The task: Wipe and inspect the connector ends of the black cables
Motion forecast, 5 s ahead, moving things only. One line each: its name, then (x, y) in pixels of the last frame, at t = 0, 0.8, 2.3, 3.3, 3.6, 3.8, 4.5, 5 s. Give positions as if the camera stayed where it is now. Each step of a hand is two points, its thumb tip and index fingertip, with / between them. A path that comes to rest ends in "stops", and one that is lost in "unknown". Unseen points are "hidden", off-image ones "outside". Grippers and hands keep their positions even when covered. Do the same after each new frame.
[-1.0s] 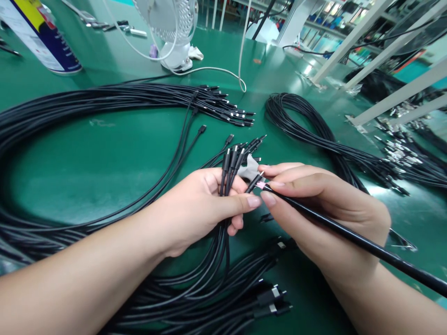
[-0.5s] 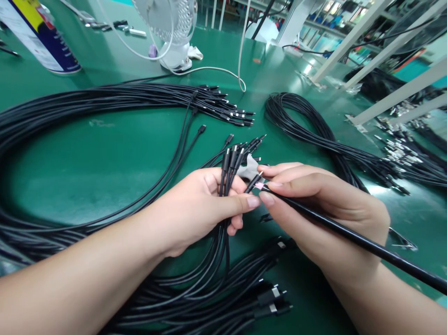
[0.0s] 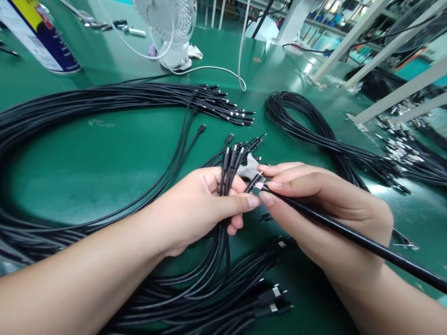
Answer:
black pen with pink tip: (346, 231) (342, 230) (344, 230) (346, 235) (346, 233) (345, 233) (347, 237) (345, 241)
left hand: (263, 200)/(246, 201) (265, 202)/(245, 200) (269, 204)/(246, 203) (265, 199)/(249, 208) (265, 199)/(249, 203) (264, 199)/(249, 203) (263, 202)/(248, 204) (269, 208)/(248, 203)
right hand: (265, 202)/(271, 199) (268, 200)/(274, 199) (267, 203)/(273, 199) (267, 204)/(281, 202) (267, 204)/(280, 202) (267, 204)/(278, 203) (269, 204)/(287, 210) (267, 208)/(283, 213)

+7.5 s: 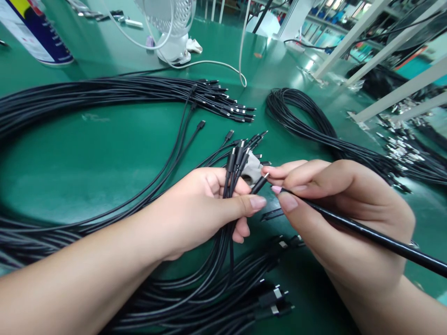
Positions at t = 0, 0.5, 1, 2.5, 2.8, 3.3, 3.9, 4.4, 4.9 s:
black pen with pink tip: (360, 228) (350, 239) (349, 242) (349, 241) (347, 243) stops
left hand: (268, 199)/(251, 206) (268, 201)/(255, 207) (271, 208)/(253, 208) (272, 208)/(251, 209) (277, 209)/(252, 207) (274, 210)/(250, 205) (270, 205)/(254, 207) (267, 200)/(256, 214) (269, 202)/(254, 213)
right hand: (279, 198)/(299, 205) (270, 208)/(290, 215) (268, 210)/(283, 213) (268, 211)/(283, 213) (270, 208)/(285, 210) (269, 210)/(283, 212) (270, 212)/(286, 212) (269, 210)/(289, 217) (268, 212)/(281, 209)

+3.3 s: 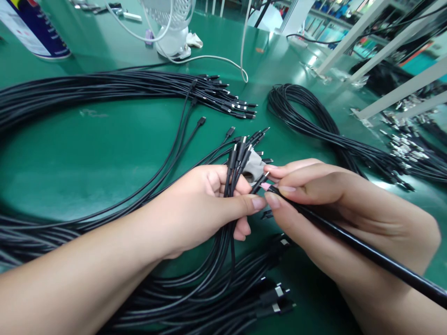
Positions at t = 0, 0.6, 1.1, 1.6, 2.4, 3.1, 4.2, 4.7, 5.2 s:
bunch of black cables: (226, 232) (227, 232) (228, 233) (227, 233) (226, 233) (226, 235) (218, 235) (228, 186) (242, 174)
black pen with pink tip: (355, 242) (355, 246) (356, 246) (354, 245) (373, 214) (372, 202) (326, 207) (123, 107) (67, 52)
left hand: (276, 208)/(252, 203) (272, 203)/(255, 205) (269, 197)/(258, 212) (271, 200)/(256, 211) (282, 207)/(254, 209) (272, 207)/(253, 212) (273, 191)/(241, 190) (257, 195)/(244, 188) (266, 201)/(252, 195)
right hand: (271, 208)/(287, 210) (272, 210)/(290, 210) (272, 208)/(292, 215) (270, 210)/(284, 207) (289, 185)/(311, 178) (285, 173)/(304, 172) (272, 156)/(274, 154) (90, 98)/(94, 84) unknown

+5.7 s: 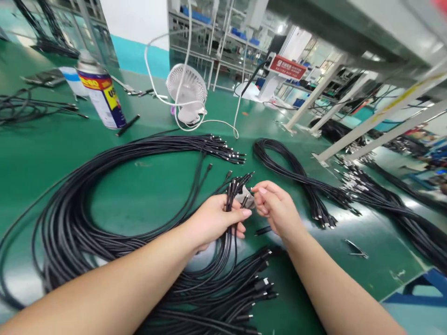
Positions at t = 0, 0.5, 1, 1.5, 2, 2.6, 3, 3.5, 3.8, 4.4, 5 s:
bunch of black cables: (228, 235) (231, 231) (230, 237) (229, 241) (230, 238) (233, 240) (232, 242) stops
left hand: (252, 212)/(241, 211) (258, 214)/(244, 212) (259, 226)/(243, 215) (258, 224)/(241, 217) (255, 218)/(241, 213) (262, 223)/(249, 220) (257, 221)/(246, 220) (256, 221)/(244, 219) (257, 222)/(244, 219) (259, 225)/(246, 221) (255, 222)/(245, 219)
right hand: (257, 186)/(253, 189) (245, 203)/(248, 210) (245, 210)/(250, 218) (242, 208)/(252, 214) (254, 191)/(258, 208) (246, 203)/(251, 204) (253, 198)/(254, 204) (259, 193)/(253, 193) (251, 198)/(246, 197) (249, 222)/(243, 206) (266, 181)/(264, 193)

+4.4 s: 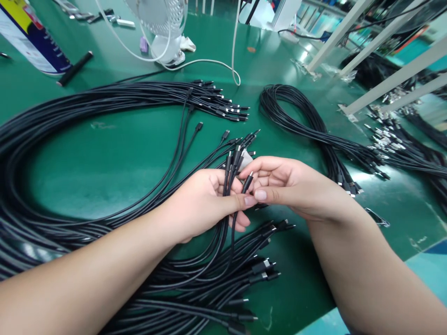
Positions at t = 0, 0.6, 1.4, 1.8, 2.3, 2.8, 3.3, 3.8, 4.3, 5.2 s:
bunch of black cables: (223, 227) (224, 227) (223, 228) (223, 227) (225, 229) (226, 230) (226, 229) (225, 229) (226, 230) (229, 217)
left hand: (261, 203)/(243, 198) (257, 197)/(242, 195) (256, 200)/(251, 206) (253, 199)/(245, 200) (255, 203)/(242, 201) (268, 209)/(251, 208) (260, 203)/(252, 205) (263, 204)/(248, 201) (265, 207)/(249, 199) (263, 178)/(253, 186)
right hand: (247, 201)/(241, 178) (278, 139)/(272, 158) (239, 175)/(243, 189) (243, 168)/(247, 183) (242, 176)/(246, 188) (237, 200)/(241, 184) (240, 200)/(245, 184) (239, 192)/(246, 185) (238, 194)/(245, 189) (258, 170)/(254, 169)

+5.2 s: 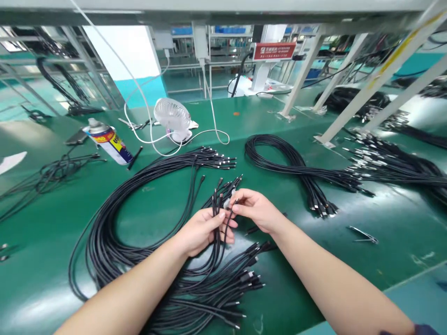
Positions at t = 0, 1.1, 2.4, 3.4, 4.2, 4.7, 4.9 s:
left hand: (231, 213)/(233, 218) (216, 212)/(210, 228) unknown
right hand: (229, 208)/(233, 206) (253, 231)/(252, 235) (227, 285)/(229, 272) (229, 190)/(237, 190) (229, 206)/(241, 219) (232, 203)/(234, 204) (241, 199)/(237, 192)

